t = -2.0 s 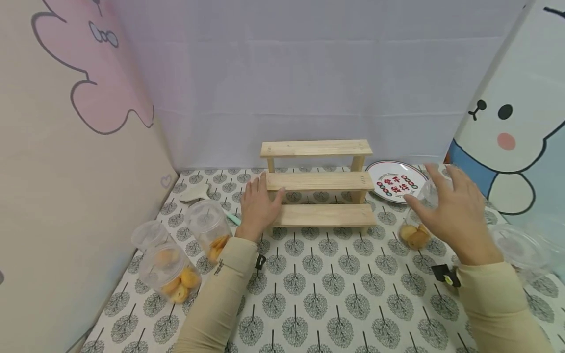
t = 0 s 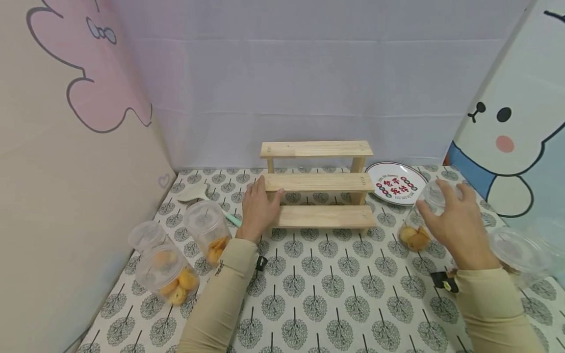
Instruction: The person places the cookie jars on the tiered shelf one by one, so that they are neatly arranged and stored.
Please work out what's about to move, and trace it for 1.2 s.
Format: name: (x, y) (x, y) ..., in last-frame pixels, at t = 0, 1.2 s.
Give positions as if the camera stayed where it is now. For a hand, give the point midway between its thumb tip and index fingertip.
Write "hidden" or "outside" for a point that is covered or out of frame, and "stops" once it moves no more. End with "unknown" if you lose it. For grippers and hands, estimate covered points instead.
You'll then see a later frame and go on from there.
tall clear jar of round golden cookies: (426, 215) (407, 165)
right hand: (430, 190) (401, 128)

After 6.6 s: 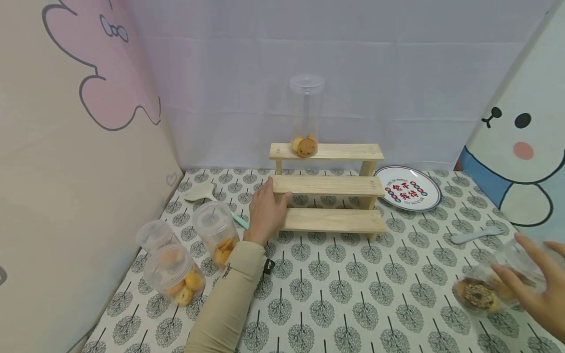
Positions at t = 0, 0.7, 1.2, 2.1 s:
tall clear jar with chocolate-patterned cookies: (499, 277) (500, 276) (490, 246) (445, 137)
right hand: (516, 246) (515, 245) (501, 213) (448, 101)

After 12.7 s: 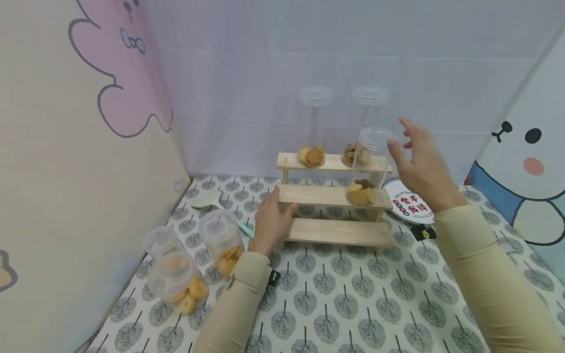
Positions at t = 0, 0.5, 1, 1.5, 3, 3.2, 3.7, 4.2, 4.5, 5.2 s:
clear jar of orange cookies: (223, 243) (223, 243) (223, 243) (223, 243) (227, 246) (227, 247) (227, 246) (229, 240) (234, 233) (264, 201)
right hand: (392, 131) (390, 188) (385, 196) stops

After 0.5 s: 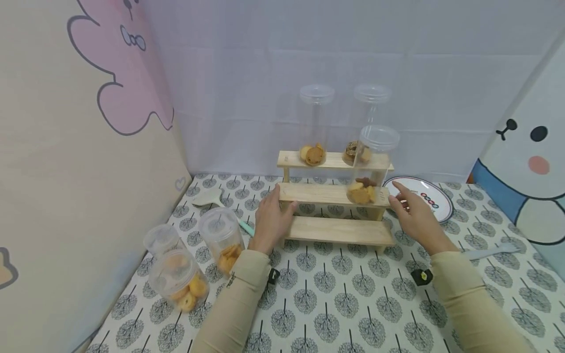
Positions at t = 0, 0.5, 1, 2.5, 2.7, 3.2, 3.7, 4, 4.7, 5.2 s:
clear jar of orange cookies: (223, 241) (223, 241) (223, 241) (227, 245) (227, 245) (227, 245) (229, 239) (234, 231) (265, 199) (294, 179)

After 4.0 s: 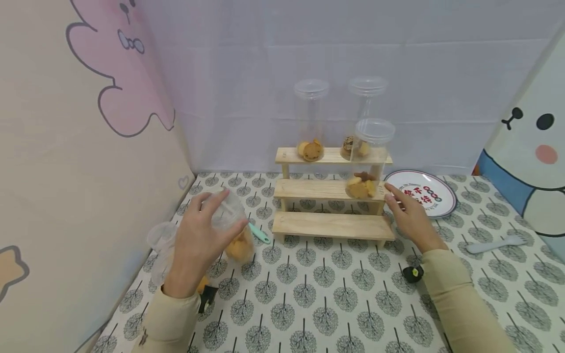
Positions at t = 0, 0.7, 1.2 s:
clear jar of orange cookies: (233, 228) (262, 196) (291, 175)
left hand: (235, 206) (269, 173) (302, 154)

